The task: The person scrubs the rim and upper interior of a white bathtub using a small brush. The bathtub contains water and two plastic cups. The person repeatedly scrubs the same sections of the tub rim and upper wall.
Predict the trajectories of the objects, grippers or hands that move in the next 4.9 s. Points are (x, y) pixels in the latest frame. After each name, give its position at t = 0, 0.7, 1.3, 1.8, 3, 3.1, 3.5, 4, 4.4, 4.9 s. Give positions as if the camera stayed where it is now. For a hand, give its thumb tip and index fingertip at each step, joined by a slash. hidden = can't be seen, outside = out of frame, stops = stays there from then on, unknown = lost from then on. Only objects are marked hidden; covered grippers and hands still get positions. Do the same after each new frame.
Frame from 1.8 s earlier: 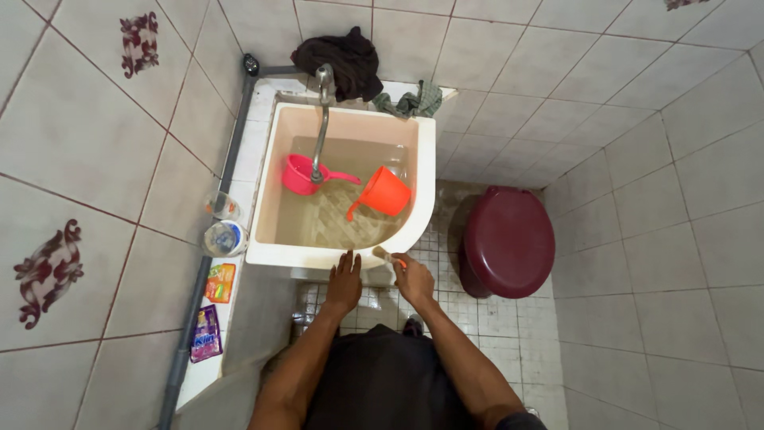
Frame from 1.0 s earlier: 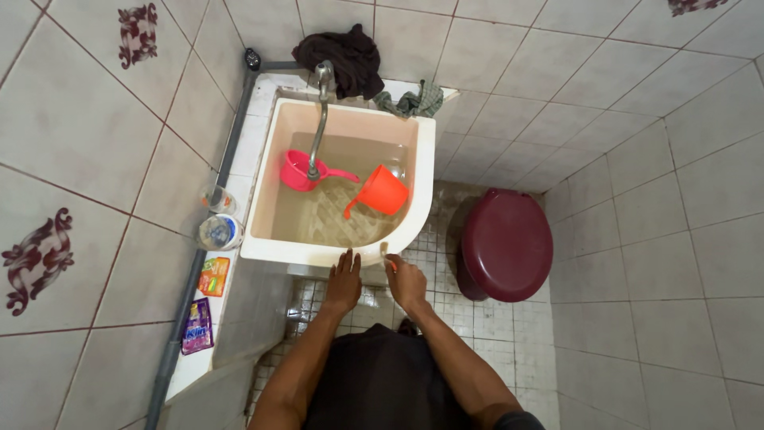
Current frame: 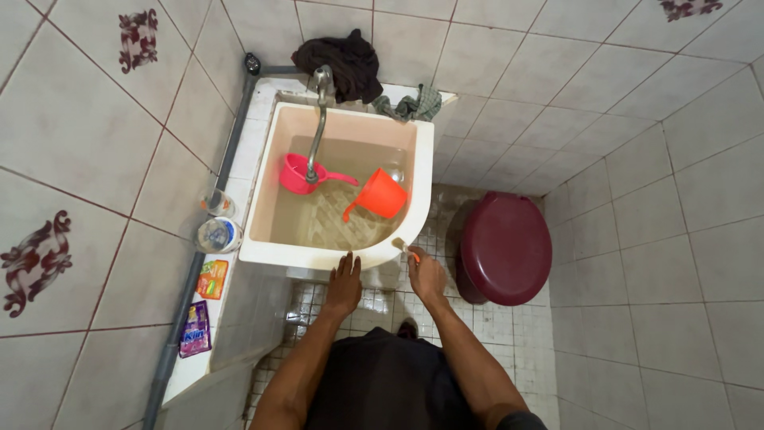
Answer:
small scrub brush with orange handle: (406, 250) (373, 266) (407, 250) (392, 255) (412, 248) (410, 249) (386, 262) (391, 262) (411, 250) (394, 258)
right hand: (410, 254)/(410, 247) (375, 272)/(373, 265) (412, 254)/(411, 247) (393, 263)/(393, 257) (417, 254)/(417, 246) (413, 256)/(414, 248) (386, 269)/(385, 262) (397, 266)/(395, 262) (416, 255)/(416, 248) (394, 264)/(394, 258)

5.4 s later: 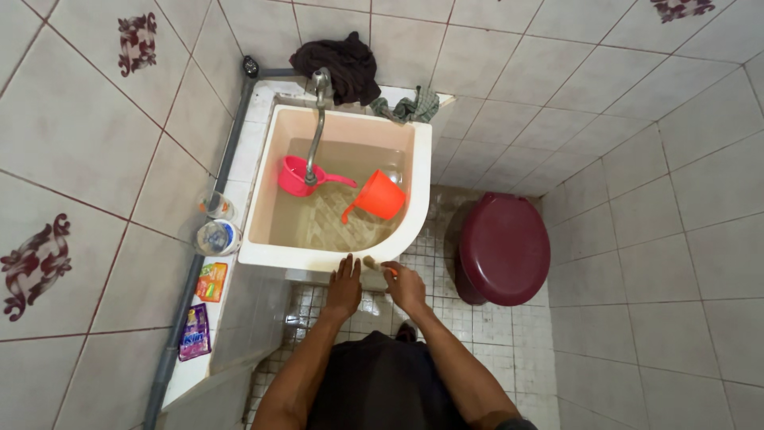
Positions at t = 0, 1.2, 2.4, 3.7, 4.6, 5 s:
small scrub brush with orange handle: (381, 268) (381, 272) (404, 256) (412, 252) (424, 231) (410, 237)
left hand: (359, 285)/(358, 260) (354, 291)/(355, 269) (356, 289)/(358, 266) (372, 291)/(369, 268) (369, 281)/(368, 271) (374, 273)/(374, 255)
right hand: (386, 271)/(383, 265) (380, 278)/(381, 271) (404, 264)/(404, 254) (414, 264)/(413, 252) (427, 237)/(428, 229) (411, 243)/(410, 237)

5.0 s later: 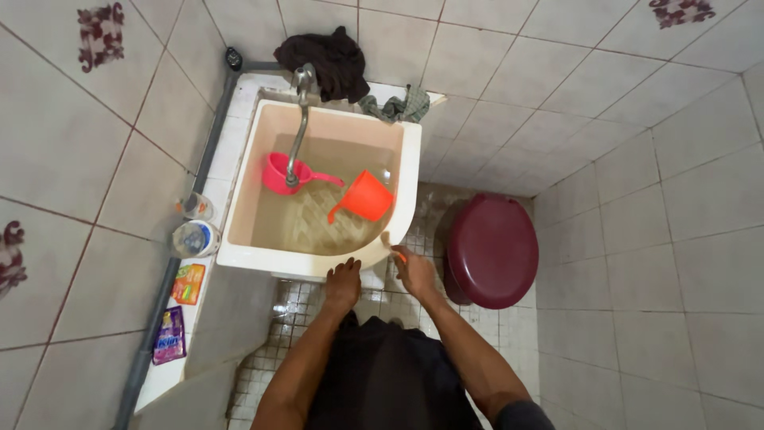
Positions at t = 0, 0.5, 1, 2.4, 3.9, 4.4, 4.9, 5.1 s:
small scrub brush with orange handle: (393, 247) (397, 245) (403, 223) (410, 219) (421, 204) (418, 182) (419, 185) (420, 198)
left hand: (356, 280)/(357, 262) (355, 277)/(361, 262) (352, 276)/(359, 260) (379, 258)/(386, 241) (391, 244)/(397, 229) (396, 239)/(400, 227) (392, 242)/(397, 228) (391, 244)/(397, 229)
right hand: (393, 253)/(393, 247) (403, 250)/(400, 243) (405, 229)/(407, 223) (412, 224)/(412, 218) (427, 207)/(425, 203) (421, 186)/(420, 179) (420, 191)/(419, 186) (422, 203)/(420, 198)

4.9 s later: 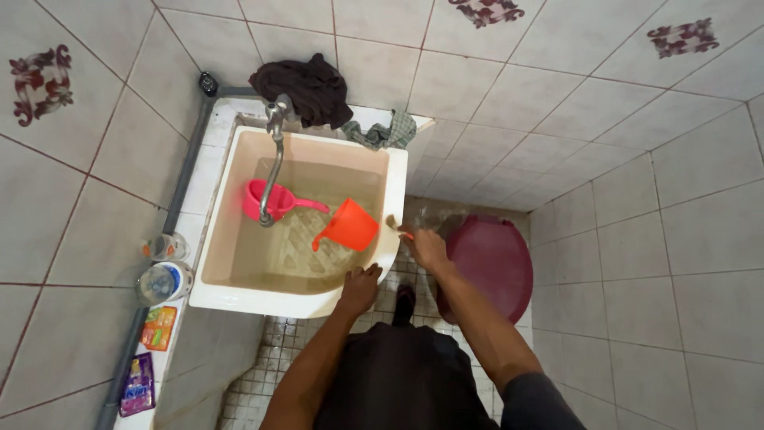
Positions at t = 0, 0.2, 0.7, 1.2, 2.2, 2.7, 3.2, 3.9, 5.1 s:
small scrub brush with orange handle: (400, 229) (401, 244) (395, 270) (399, 262) (418, 210) (418, 193) (420, 167) (411, 190) (418, 150)
left hand: (374, 285)/(379, 270) (372, 288)/(379, 271) (364, 286)/(373, 270) (369, 289)/(376, 271) (395, 256)/(399, 237) (399, 243)/(402, 223) (400, 237)/(401, 219) (399, 235)/(399, 217) (407, 221)/(404, 206)
right hand: (401, 237)/(401, 229) (402, 250)/(402, 243) (403, 278)/(397, 268) (405, 266)/(404, 258) (423, 212)/(421, 206) (420, 193)/(422, 190) (420, 172)/(419, 163) (417, 198)/(409, 190) (424, 153)/(421, 149)

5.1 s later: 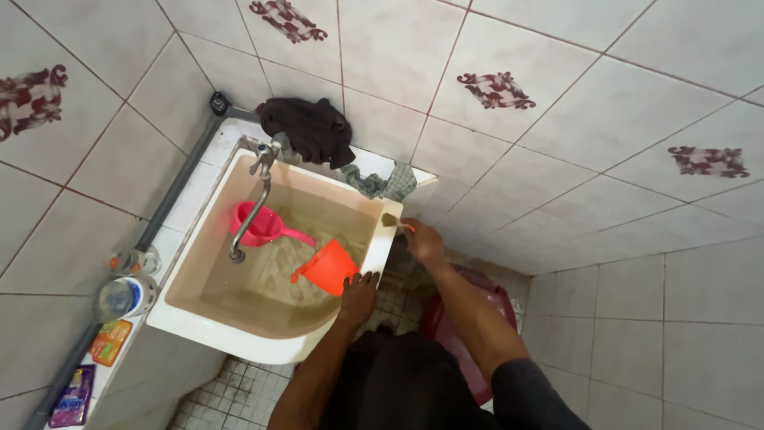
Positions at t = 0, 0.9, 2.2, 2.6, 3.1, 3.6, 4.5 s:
small scrub brush with orange handle: (399, 223) (404, 211) (415, 223) (409, 226) (401, 247) (389, 269) (369, 307)
left hand: (374, 292)/(376, 274) (372, 291)/(374, 270) (373, 301)/(375, 281) (375, 303)/(375, 284) (371, 307)/(374, 285) (357, 320)/(362, 297) (336, 347)/(341, 320)
right hand: (404, 229)/(402, 223) (408, 216)/(407, 208) (425, 227)/(419, 219) (415, 234)/(410, 224) (402, 255)/(399, 248) (389, 276)/(388, 269) (371, 313)/(369, 306)

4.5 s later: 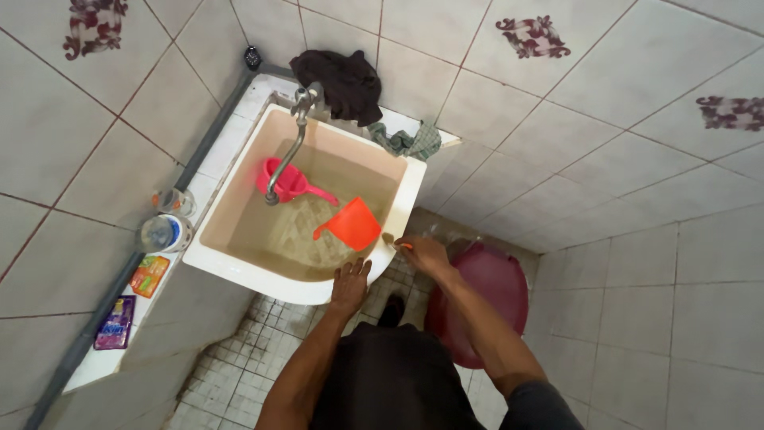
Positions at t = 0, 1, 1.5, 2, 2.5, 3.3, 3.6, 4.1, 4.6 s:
small scrub brush with orange handle: (398, 244) (399, 253) (404, 242) (389, 273) (372, 291) (386, 262) (389, 248) (382, 265) (364, 291)
left hand: (363, 285)/(368, 261) (350, 293)/(357, 274) (341, 301)/(346, 280) (327, 312)/(335, 289) (321, 318)/(329, 295) (329, 313)/(336, 290) (330, 311)/(336, 288) (329, 313)/(337, 288) (320, 326)/(326, 298)
right hand: (400, 249)/(397, 244) (407, 250)/(404, 248) (406, 247)/(407, 238) (392, 278)/(392, 269) (376, 297)/(374, 288) (394, 264)/(393, 258) (396, 252)/(396, 245) (383, 271)/(384, 262) (364, 298)/(366, 289)

